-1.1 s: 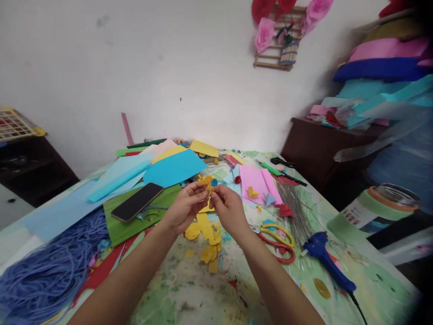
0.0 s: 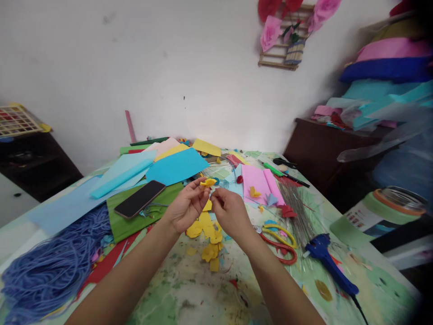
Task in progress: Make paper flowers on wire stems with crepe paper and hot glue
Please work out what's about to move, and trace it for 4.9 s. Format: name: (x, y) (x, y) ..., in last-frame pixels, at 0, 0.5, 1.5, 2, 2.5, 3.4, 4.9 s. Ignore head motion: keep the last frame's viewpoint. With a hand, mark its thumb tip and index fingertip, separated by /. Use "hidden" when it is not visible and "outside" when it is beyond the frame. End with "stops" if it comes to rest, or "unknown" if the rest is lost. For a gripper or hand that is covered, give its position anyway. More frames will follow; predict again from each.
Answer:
yellow paper flower on wire stem: (208, 182) (210, 182) (207, 182) (206, 182) (203, 179) (164, 198) (213, 194)
blue hot glue gun: (329, 261) (329, 261) (329, 261) (329, 261) (329, 261) (329, 261) (326, 253)
left hand: (205, 188)/(204, 179) (215, 191)/(214, 185) (211, 187)/(211, 187) (210, 187)/(209, 190) (207, 186)/(206, 186) (163, 204)/(172, 191) (205, 199)/(209, 197)
right hand: (213, 198)/(211, 205) (214, 197)/(210, 202) (211, 198)/(209, 203) (209, 197)/(209, 206) (211, 192)/(211, 195) (223, 198)/(222, 203) (328, 264)/(329, 262)

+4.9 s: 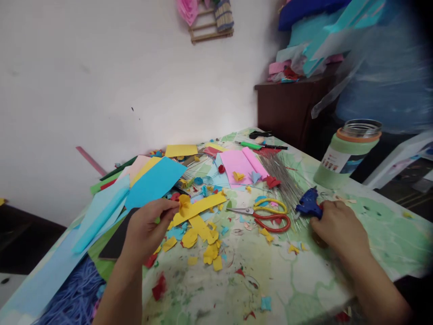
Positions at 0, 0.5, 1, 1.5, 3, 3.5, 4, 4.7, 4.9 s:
yellow paper flower on wire stem: (183, 203) (220, 220) (224, 222) (224, 221) (214, 213) (123, 186) (37, 192) (83, 181) (107, 206)
blue hot glue gun: (313, 207) (292, 241) (255, 256) (252, 252) (254, 252) (302, 210) (305, 219) stops
left hand: (176, 212)/(179, 208) (205, 229)/(210, 230) (209, 232)/(212, 238) (209, 232)/(212, 236) (202, 221)/(206, 225) (122, 201)/(116, 196) (71, 202)/(57, 208) (101, 194)/(93, 200) (109, 212)/(113, 208)
right hand: (319, 215)/(319, 213) (282, 247)/(283, 235) (248, 264)/(256, 261) (245, 261)/(255, 259) (248, 262)/(258, 260) (301, 219)/(308, 217) (222, 228)/(225, 233) (215, 237)/(216, 237) (216, 235)/(216, 240)

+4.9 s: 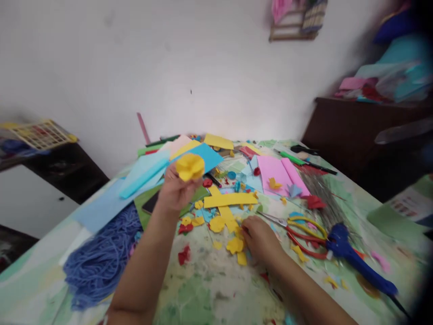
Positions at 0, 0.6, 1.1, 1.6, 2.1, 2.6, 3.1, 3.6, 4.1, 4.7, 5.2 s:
yellow paper flower on wire stem: (190, 167) (183, 150) (177, 149) (146, 144) (175, 150) (175, 148) (186, 153) (177, 149) (188, 150) (187, 162) (190, 154)
yellow paper petal piece: hidden hidden hidden hidden hidden hidden hidden (234, 217) (224, 202) (244, 184) (236, 180)
left hand: (195, 173)/(190, 171) (192, 162)/(187, 162) (185, 162)/(179, 164) (164, 156)/(154, 159) (184, 161)/(178, 164) (185, 161)/(179, 164) (195, 165)/(188, 167) (187, 160)/(184, 163) (196, 163)/(192, 162) (246, 188)/(246, 186) (234, 183)/(232, 181)
right hand: (245, 230)/(244, 235) (244, 223)/(241, 223) (245, 224)/(240, 224) (246, 223)/(242, 224) (245, 223)/(241, 223) (247, 223)/(242, 223) (245, 222)/(241, 223) (240, 223)/(232, 216) (224, 201)/(226, 213) (250, 180)/(244, 187) (243, 187)/(238, 185)

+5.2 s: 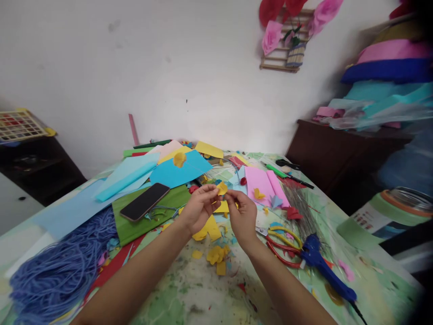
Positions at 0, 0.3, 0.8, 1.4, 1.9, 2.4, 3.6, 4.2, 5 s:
yellow paper flower on wire stem: (179, 160) (185, 156) (196, 159) (204, 163) (216, 177) (212, 180) (208, 181) (213, 179) (277, 152)
yellow paper petal piece: (222, 188) (202, 174) (205, 179) (206, 178) (218, 189) (211, 183) (208, 184) (213, 181) hidden
left hand: (219, 191)/(218, 189) (201, 177)/(199, 177) (205, 180)/(204, 180) (204, 180)/(203, 180) (214, 189)/(209, 187) (203, 180)/(201, 179) (214, 187)/(212, 183) (216, 186)/(215, 184) (226, 225)/(226, 230)
right hand: (227, 196)/(223, 193) (225, 198)/(222, 196) (214, 213)/(209, 208) (217, 202)/(217, 220) (219, 202)/(216, 211) (218, 204)/(218, 217) (216, 205)/(215, 216) (214, 204)/(212, 212) (256, 180)/(247, 186)

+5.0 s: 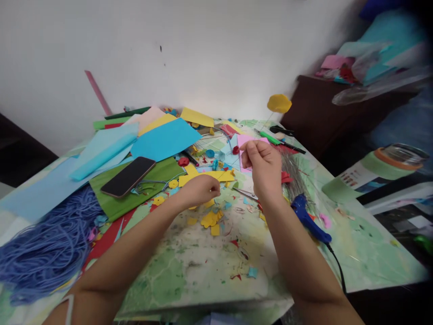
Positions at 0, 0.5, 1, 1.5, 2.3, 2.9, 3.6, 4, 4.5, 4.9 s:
yellow paper flower on wire stem: (279, 103) (292, 96) (267, 103) (235, 117) (212, 92) (361, 105) (370, 115) (314, 121) (250, 140) (254, 134)
yellow paper petal piece: hidden hidden hidden hidden hidden (209, 179) (209, 179) (210, 177) (213, 168) (208, 158)
left hand: (219, 193)/(218, 197) (217, 188)/(214, 194) (201, 170)/(193, 177) (211, 218)/(223, 222) unknown
right hand: (251, 142)/(239, 151) (260, 138)/(248, 148) (259, 138)/(252, 153) (233, 153)/(233, 167) (235, 156)/(236, 167) (246, 143)/(241, 158) (246, 143)/(240, 159) (231, 151)/(228, 164) (219, 159)/(216, 168) (217, 162)/(208, 164)

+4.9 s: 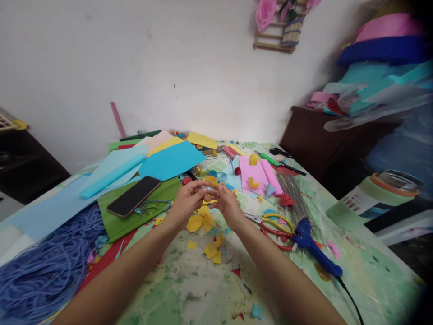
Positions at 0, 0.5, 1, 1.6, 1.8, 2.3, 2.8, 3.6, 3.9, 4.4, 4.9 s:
yellow paper flower on wire stem: (253, 160) (261, 171) (283, 165) (260, 170) (260, 171) (259, 166) (258, 165) (260, 163) (258, 165) (258, 165) (255, 165)
yellow paper petal piece: (211, 181) (228, 184) hidden hidden hidden hidden hidden hidden hidden hidden hidden
left hand: (211, 189)/(210, 186) (214, 198)/(216, 181) (213, 199)/(217, 193) (214, 201)/(219, 198) (214, 203)/(220, 203) (186, 195)/(193, 189) (116, 212)/(127, 197) (108, 180)/(120, 170) (100, 199)/(112, 185) (103, 196)/(114, 183) (233, 203)/(234, 206)
right hand: (219, 184)/(211, 186) (223, 181)/(219, 183) (277, 158)/(268, 166) (249, 167)/(249, 170) (250, 168)/(252, 171) (249, 165)/(250, 169) (248, 166)/(251, 167) (250, 166)/(253, 167) (248, 167)/(251, 166) (249, 167)/(251, 168) (247, 167)/(247, 171)

